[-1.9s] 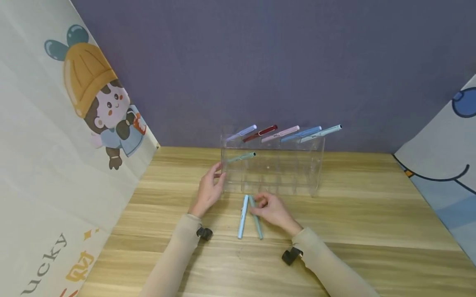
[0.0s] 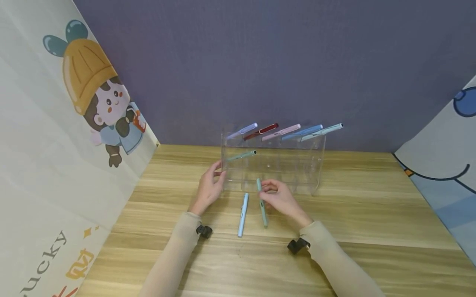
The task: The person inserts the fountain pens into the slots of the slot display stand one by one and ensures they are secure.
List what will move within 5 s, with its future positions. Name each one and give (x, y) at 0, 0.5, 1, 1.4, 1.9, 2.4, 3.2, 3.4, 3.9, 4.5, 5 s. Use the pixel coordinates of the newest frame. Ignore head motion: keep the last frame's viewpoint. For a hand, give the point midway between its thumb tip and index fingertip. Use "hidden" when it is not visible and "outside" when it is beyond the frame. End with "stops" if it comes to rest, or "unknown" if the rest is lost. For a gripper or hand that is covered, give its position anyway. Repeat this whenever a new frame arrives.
green fountain pen: (262, 203) (263, 193) (266, 182) (267, 175) (267, 171) (269, 169) (271, 162) (271, 157) (271, 152) (273, 149) (264, 155)
right hand: (261, 191) (266, 176) (271, 164) (274, 155) (276, 152) (276, 151) (280, 142) (281, 140) (288, 135) (286, 138) (276, 148)

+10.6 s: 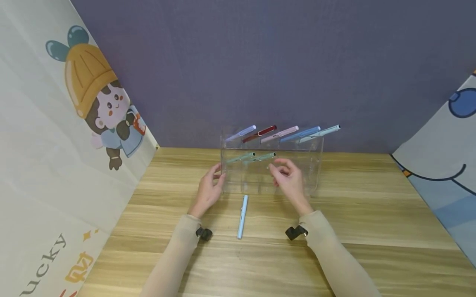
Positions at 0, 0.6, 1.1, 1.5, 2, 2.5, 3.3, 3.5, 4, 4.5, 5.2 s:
light blue fountain pen: (242, 216) (242, 216) (242, 216) (243, 217) (246, 217) (250, 216) (251, 210) (252, 207) (248, 201) (253, 195) (273, 183)
right hand: (273, 164) (261, 187) (245, 202) (243, 204) (240, 204) (242, 209) (244, 201) (245, 198) (252, 186) (260, 183) (281, 170)

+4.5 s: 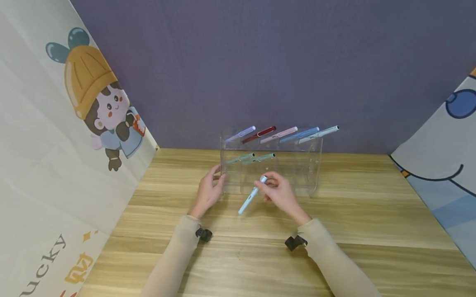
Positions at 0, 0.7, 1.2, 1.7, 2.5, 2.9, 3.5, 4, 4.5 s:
light blue fountain pen: (252, 196) (272, 183) (290, 169) (298, 164) (297, 156) (288, 156) (278, 159) stops
right hand: (260, 183) (280, 170) (303, 159) (314, 153) (316, 152) (303, 154) (291, 157) (294, 154) (296, 154)

